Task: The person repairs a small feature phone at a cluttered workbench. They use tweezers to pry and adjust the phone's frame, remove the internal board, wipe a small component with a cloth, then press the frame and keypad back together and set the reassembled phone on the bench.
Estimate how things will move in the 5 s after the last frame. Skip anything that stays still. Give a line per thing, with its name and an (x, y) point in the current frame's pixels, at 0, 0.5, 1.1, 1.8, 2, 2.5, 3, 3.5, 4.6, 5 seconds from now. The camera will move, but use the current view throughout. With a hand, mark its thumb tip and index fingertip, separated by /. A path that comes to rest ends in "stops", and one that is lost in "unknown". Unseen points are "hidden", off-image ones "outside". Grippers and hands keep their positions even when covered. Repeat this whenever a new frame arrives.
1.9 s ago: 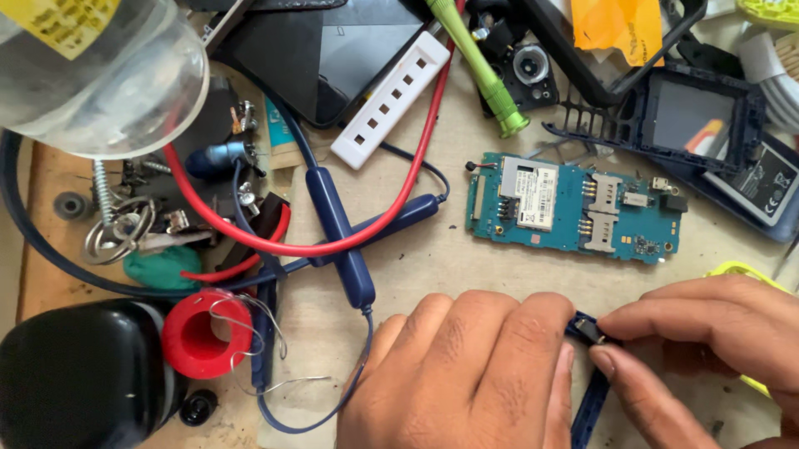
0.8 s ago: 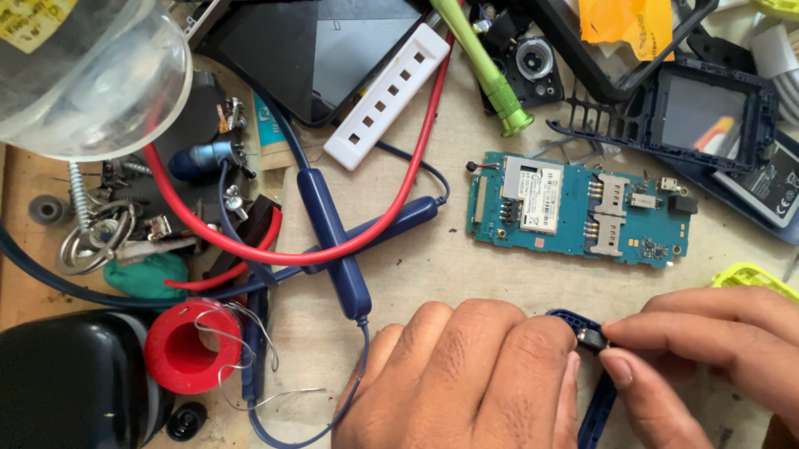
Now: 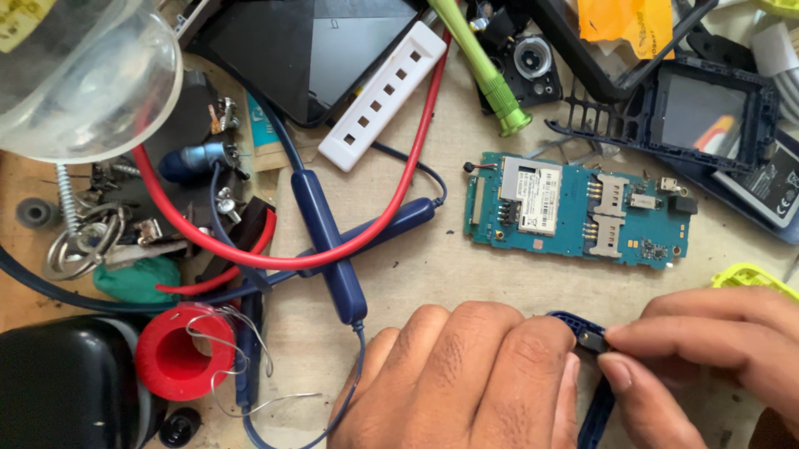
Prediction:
dark blue phone front frame: (569, 398) (592, 368) (595, 357) (601, 333) (600, 331) (603, 331) stops
small black phone speaker: (592, 340) (609, 361) (611, 366) (622, 375) (624, 377) (625, 379) (630, 390) (629, 393) (643, 387) (644, 387)
left hand: (565, 370)/(555, 338) (589, 381)/(577, 351) (589, 385)/(580, 350) (609, 392)/(595, 359) (611, 394)/(597, 361) (623, 390)/(598, 355) (619, 398)/(598, 371) (610, 396)/(598, 367) (641, 413)/(611, 388) (641, 414)/(613, 380)
right hand: (609, 366)/(630, 340) (614, 373)/(632, 351) (610, 378)/(632, 358) (608, 383)/(645, 364) (607, 385)/(646, 367) (630, 406)/(650, 376) (658, 419)/(648, 409) (655, 424)/(642, 409) (665, 416)/(667, 399) (657, 414)/(672, 394)

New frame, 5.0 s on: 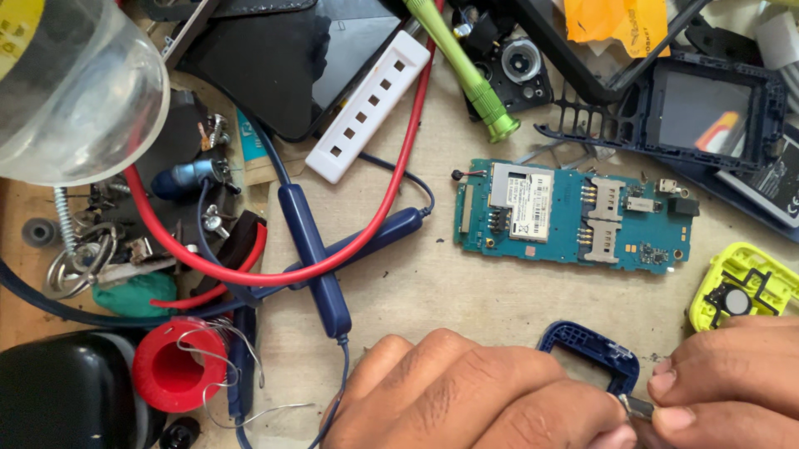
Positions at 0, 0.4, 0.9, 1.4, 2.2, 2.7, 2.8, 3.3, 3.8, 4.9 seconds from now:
small black phone speaker: (638, 408) (634, 409) (633, 408) (636, 412) (657, 436) (654, 440) (654, 442) (651, 443) (653, 444) (669, 438)
left hand: (622, 446)/(592, 411) (610, 437)/(595, 399) (619, 432)/(596, 410) (626, 423)/(596, 402) (634, 446)/(607, 414) outside/(611, 420) outside/(607, 421) outside/(600, 424) outside/(602, 421) outside/(613, 426)
right hand: (659, 430)/(673, 411) (644, 437)/(656, 406) (605, 411)/(666, 396) (628, 427)/(670, 397) (662, 440)/(690, 412) (678, 436)/(691, 423) (677, 437)/(688, 424) (678, 443)/(685, 428) (689, 446)/(693, 428) (685, 444)/(714, 417)

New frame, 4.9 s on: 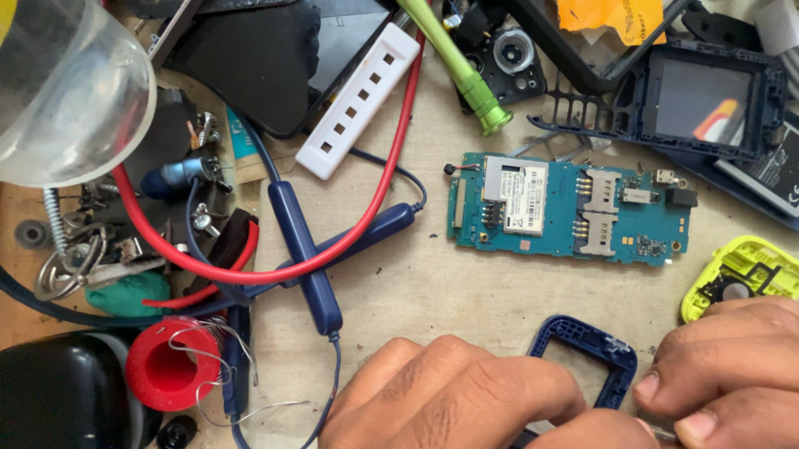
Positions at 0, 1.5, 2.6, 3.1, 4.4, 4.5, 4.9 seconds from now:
dark blue phone front frame: (577, 380) (586, 391) (582, 393) (582, 395) (563, 356) (563, 358) (560, 330)
small black phone speaker: (663, 434) (608, 343) (602, 337) stops
left hand: outside/(604, 424) (548, 376)/(555, 294) (558, 388)/(555, 322) (565, 390)/(553, 347) (579, 357)/(548, 350) (583, 349)/(550, 351) (579, 346)/(550, 345)
right hand: (681, 439)/(710, 412) (609, 359)/(634, 341) (603, 338)/(638, 332) (602, 343)/(628, 329) (612, 346)/(628, 338) (619, 350)/(633, 343) (596, 339)/(612, 321)

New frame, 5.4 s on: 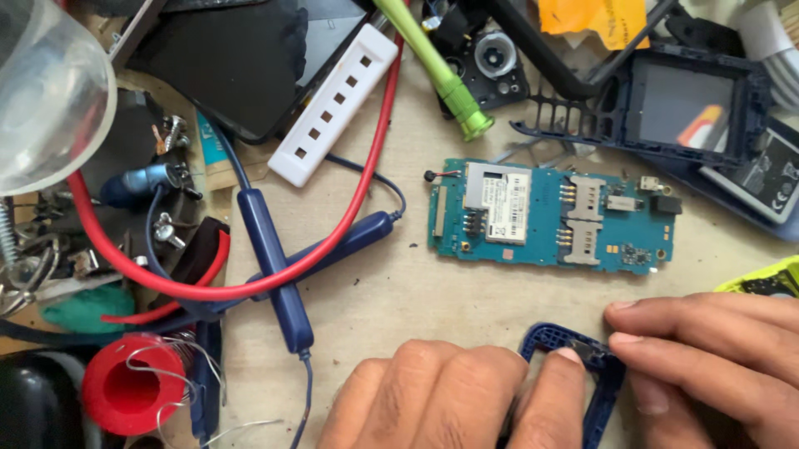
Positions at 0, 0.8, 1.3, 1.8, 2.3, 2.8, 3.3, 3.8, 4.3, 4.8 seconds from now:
dark blue phone front frame: (572, 399) (552, 354) (548, 356) (539, 344) (553, 419) (532, 361) (546, 438) (548, 447) outside outside
small black phone speaker: (587, 352) (587, 345) (595, 352) (589, 352) (582, 353) hidden hidden hidden (570, 368) (563, 366)
left hand: (550, 393)/(562, 351) (519, 370)/(528, 370) (526, 371)/(527, 372) (520, 357)/(526, 370) (523, 382)/(517, 389) (517, 399)/(513, 394) (516, 408)/(509, 397) (508, 412)/(511, 393) outside/(507, 416) (516, 420)/(501, 406)
right hand: (626, 358)/(630, 344) (602, 371)/(595, 349) (603, 374)/(605, 344) (565, 358)/(564, 331) (624, 365)/(619, 340) (569, 394)/(566, 348) (634, 405)/(598, 361) (595, 438)/(565, 354) (606, 411)/(599, 379) (575, 380)/(589, 355)

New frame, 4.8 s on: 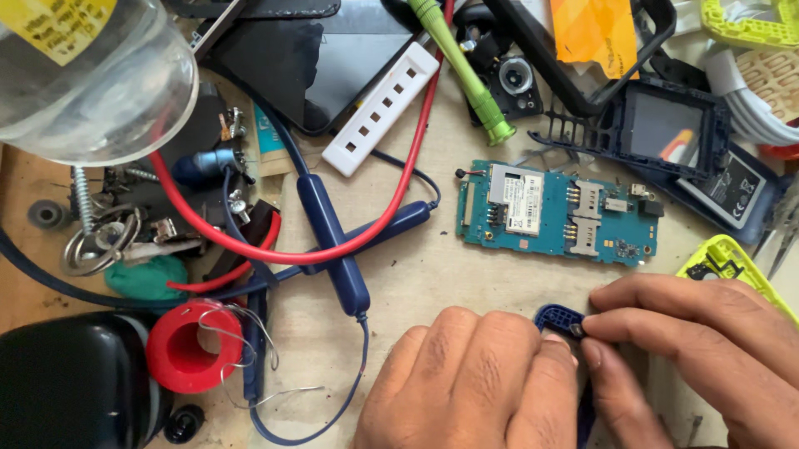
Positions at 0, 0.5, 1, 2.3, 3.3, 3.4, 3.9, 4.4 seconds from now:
dark blue phone front frame: (577, 387) (556, 322) (568, 359) (611, 416) (638, 420) (626, 409) (617, 400) (617, 400)
small black phone speaker: (578, 329) (576, 325) (580, 324) (599, 371) (544, 421) (537, 408) (531, 401) (531, 397)
left hand: (549, 362)/(542, 346) (538, 365)/(527, 357) (542, 351)/(536, 346) (591, 414)/(563, 368) outside/(516, 421) outside/(510, 416) outside/(506, 424) outside/(505, 422)
right hand: (587, 342)/(602, 317) (584, 344)/(597, 321) (582, 346)/(601, 315) (610, 369)/(635, 340) (562, 423)/(566, 365) (552, 407)/(555, 356) (550, 397)/(548, 359) (552, 399)/(547, 362)

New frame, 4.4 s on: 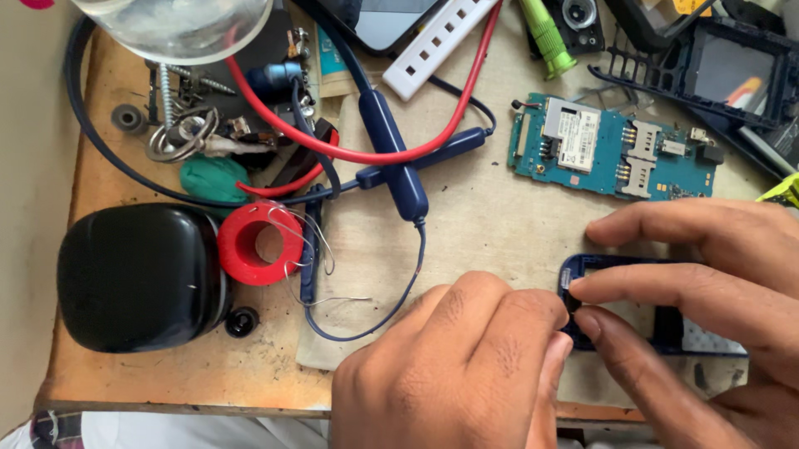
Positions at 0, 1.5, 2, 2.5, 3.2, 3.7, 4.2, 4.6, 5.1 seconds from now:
dark blue phone front frame: (659, 306) (654, 299) (650, 302) (659, 301) (667, 314) (682, 308) (678, 336) (656, 363) (640, 361)
small black phone speaker: (572, 302) (571, 296) (571, 296) (571, 296) (569, 313) (590, 303) (606, 361) (606, 395) (590, 398)
left hand: (561, 356)/(547, 315) (552, 351)/(546, 335) (548, 354)/(544, 329) (547, 355)/(539, 337) (552, 374)/(544, 346) (570, 353)/(554, 312) (592, 385)/(578, 244) (587, 410)/(610, 311) (574, 399)/(603, 317)
right hand: (587, 320)/(587, 279) (642, 344)/(599, 298) (616, 354)/(583, 288) (644, 334)/(616, 296) (615, 347)/(606, 298) (629, 357)/(699, 262) (634, 387)/(722, 305) (608, 395)/(679, 374) (603, 391)/(646, 392)

